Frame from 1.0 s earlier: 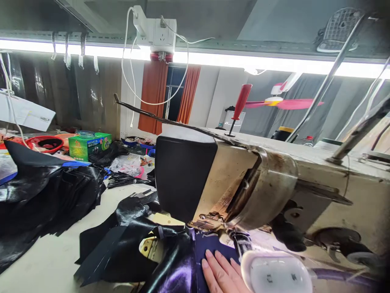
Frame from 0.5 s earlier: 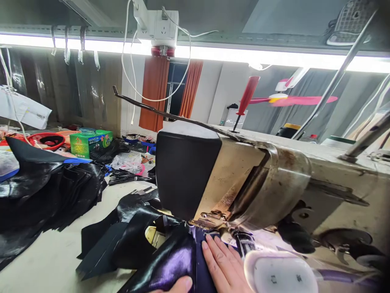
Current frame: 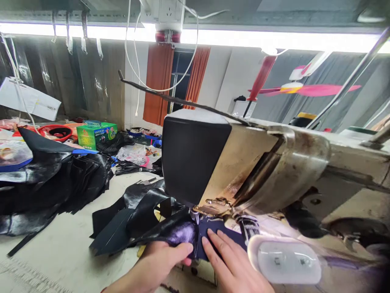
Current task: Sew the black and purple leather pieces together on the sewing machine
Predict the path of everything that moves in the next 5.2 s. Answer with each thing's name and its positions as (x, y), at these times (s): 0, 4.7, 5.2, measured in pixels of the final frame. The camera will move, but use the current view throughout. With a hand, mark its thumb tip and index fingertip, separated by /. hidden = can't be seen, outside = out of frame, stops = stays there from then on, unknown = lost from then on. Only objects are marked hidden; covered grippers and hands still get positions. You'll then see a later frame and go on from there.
black and purple leather piece: (161, 228) (162, 239) (160, 238)
right hand: (221, 262)/(200, 240) (208, 238)/(202, 225) (210, 237)/(202, 226)

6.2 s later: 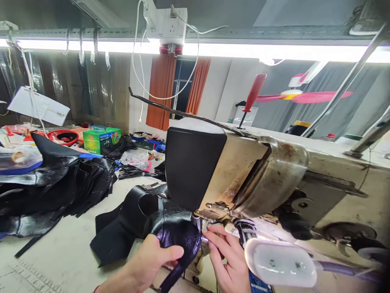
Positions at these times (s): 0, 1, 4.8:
black and purple leather piece: (155, 226) (152, 226) outside
left hand: (189, 248)/(187, 244) (192, 225)/(190, 248) (145, 265)/(158, 244)
right hand: (211, 243)/(204, 232) (210, 243)/(202, 232) outside/(145, 292)

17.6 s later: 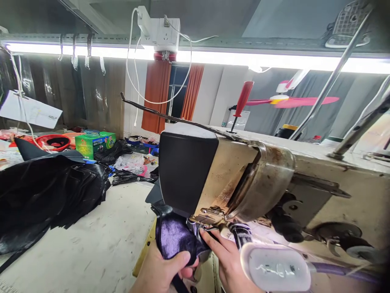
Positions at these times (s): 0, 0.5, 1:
left hand: (190, 250)/(186, 243) (192, 239)/(189, 240) (182, 219)/(182, 217)

